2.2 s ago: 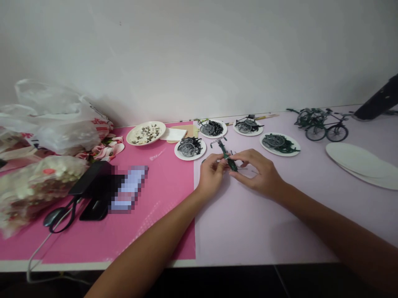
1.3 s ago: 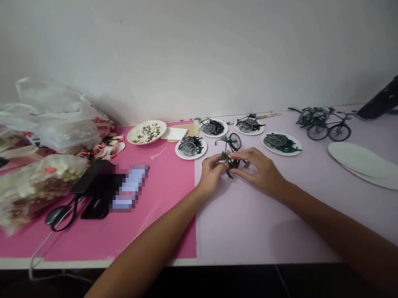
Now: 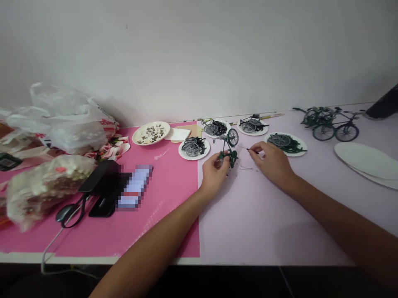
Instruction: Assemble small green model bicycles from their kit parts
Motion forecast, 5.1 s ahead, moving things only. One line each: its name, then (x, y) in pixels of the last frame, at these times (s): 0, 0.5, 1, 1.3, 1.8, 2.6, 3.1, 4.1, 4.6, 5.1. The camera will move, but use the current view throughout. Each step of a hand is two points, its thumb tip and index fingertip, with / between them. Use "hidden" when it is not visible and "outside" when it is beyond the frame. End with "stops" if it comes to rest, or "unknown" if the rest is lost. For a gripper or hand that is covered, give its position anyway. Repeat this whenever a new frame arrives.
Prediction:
small black screwdriver: (252, 151) (251, 155) (249, 157) (249, 157) (250, 158) (251, 160) (249, 160) (250, 162) (249, 162) (252, 159)
left hand: (231, 156)/(230, 152) (232, 157)/(232, 154) (233, 157)/(233, 154) (232, 156)/(231, 152) (232, 157)/(231, 151) (233, 162)/(236, 159) (232, 162)/(236, 159) (232, 163)/(235, 163) (232, 163)/(237, 162) (235, 163)/(239, 157)
right hand: (249, 152)/(250, 154) (245, 157)/(242, 155) (243, 159)/(240, 158) (243, 159)/(240, 158) (243, 160)/(237, 157) (244, 158)/(250, 168) (242, 162)/(245, 161) (242, 162)/(245, 164) (242, 161)/(245, 165) (244, 160)/(248, 163)

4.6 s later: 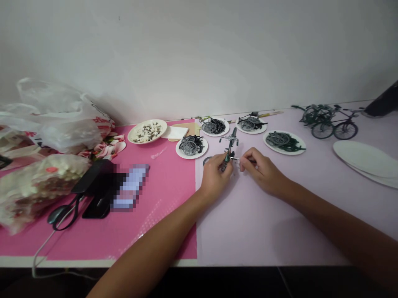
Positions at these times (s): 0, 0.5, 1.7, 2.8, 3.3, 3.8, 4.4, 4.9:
green model bicycle: (229, 150) (232, 147) (218, 143) (220, 143) (222, 143) (219, 142) (197, 129) (214, 136)
small black screwdriver: (248, 161) (250, 158) (253, 153) (251, 160) (248, 159) (250, 158) (250, 157) (248, 160)
left hand: (230, 162)/(235, 161) (234, 162)/(238, 156) (219, 149)/(219, 146) (221, 150)/(221, 146) (223, 152)/(222, 147) (218, 147)/(217, 145) (199, 136)/(199, 133) (215, 146)/(214, 140)
right hand: (240, 160)/(244, 165) (242, 159)/(247, 162) (247, 155)/(250, 158) (250, 168)/(242, 161) (249, 162)/(244, 166) (244, 162)/(243, 163) (245, 157)/(243, 158) (240, 164)/(238, 165)

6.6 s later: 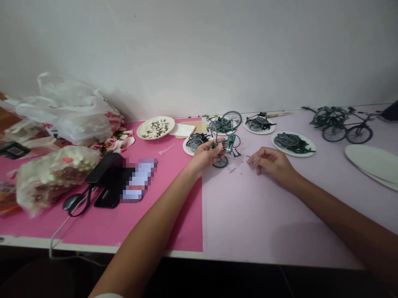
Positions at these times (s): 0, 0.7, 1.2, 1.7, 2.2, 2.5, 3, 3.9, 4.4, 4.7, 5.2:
green model bicycle: (225, 137) (226, 137) (227, 137) (228, 139) (223, 137) (225, 138) (223, 138) (226, 140) (229, 141) stops
small black screwdriver: (256, 158) (261, 160) (262, 160) (263, 161) (264, 162) (264, 162) (264, 162) (264, 162) (264, 162) hidden hidden
left hand: (225, 146)/(225, 141) (226, 147)/(226, 141) (228, 149)/(227, 141) (229, 150)/(227, 142) (227, 148)/(223, 139) (231, 151)/(226, 143) (231, 149)/(222, 145) (232, 151)/(228, 145) (235, 150)/(231, 147) (238, 152)/(234, 149) (239, 151)/(234, 149)
right hand: (250, 159)/(257, 163) (250, 158)/(247, 158) (249, 161)/(246, 165) (249, 161)/(250, 166) (248, 158)/(251, 158) (247, 158)/(250, 158) (249, 155)/(249, 153) (247, 156)/(246, 155) (244, 160)/(244, 159) stops

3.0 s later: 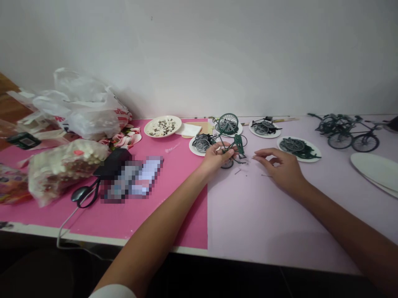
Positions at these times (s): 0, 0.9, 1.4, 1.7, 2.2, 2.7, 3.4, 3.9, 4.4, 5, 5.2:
green model bicycle: (230, 139) (233, 142) (236, 142) (237, 143) stops
left hand: (238, 150)/(228, 147) (238, 152)/(234, 146) (241, 151)/(237, 149) (245, 153)/(240, 151) (246, 153)/(240, 151) (246, 153)/(241, 151) (249, 155)/(243, 154) (254, 164)/(243, 153) (251, 164)/(243, 152) stops
right hand: (255, 157)/(254, 155) (253, 158)/(252, 157) (249, 162)/(249, 161) (249, 163)/(250, 163) (249, 163)/(249, 163) (249, 163)/(250, 163) (249, 163)/(254, 157) (249, 161)/(251, 162) (251, 161)/(252, 163) (251, 161)/(252, 163) (250, 164)/(251, 164)

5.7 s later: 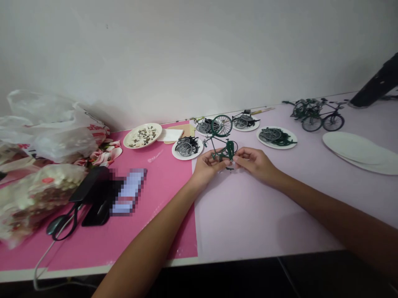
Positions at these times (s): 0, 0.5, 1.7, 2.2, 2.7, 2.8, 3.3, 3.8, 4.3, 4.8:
green model bicycle: (221, 143) (225, 145) (225, 145) (225, 145) (225, 145) (222, 144) (200, 131) stops
left hand: (232, 163)/(226, 150) (234, 166)/(228, 153) (234, 167)/(227, 153) (234, 166)/(228, 154) (234, 165)/(227, 153) (232, 163)/(225, 151) (210, 149)/(202, 140) stops
right hand: (232, 158)/(235, 162) (233, 157)/(235, 161) (233, 158)/(235, 162) (233, 158)/(236, 163) (234, 157)/(237, 164) (237, 153)/(237, 163) (235, 161)/(229, 157) (234, 165)/(228, 161) (226, 175)/(221, 173) (232, 167)/(233, 171)

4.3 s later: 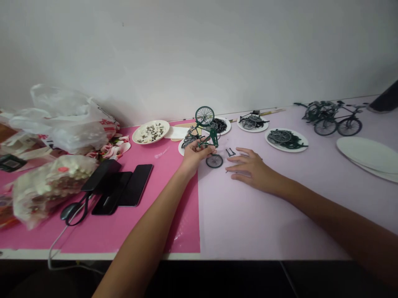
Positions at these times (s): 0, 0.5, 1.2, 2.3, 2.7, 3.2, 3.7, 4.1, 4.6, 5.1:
green model bicycle: (207, 131) (207, 131) (216, 140) (223, 143) (224, 143) (225, 143) stops
left hand: (215, 148)/(208, 140) (216, 148)/(209, 140) (227, 154)/(218, 145) (234, 160)/(226, 149) stops
right hand: (231, 175)/(227, 172) (237, 167)/(238, 172) (239, 159)/(242, 155) (239, 158)/(246, 153) (239, 158)/(244, 157) (240, 160)/(244, 159) (239, 162)/(244, 165) (238, 163)/(244, 166) (237, 164)/(240, 164) (238, 163)/(240, 165)

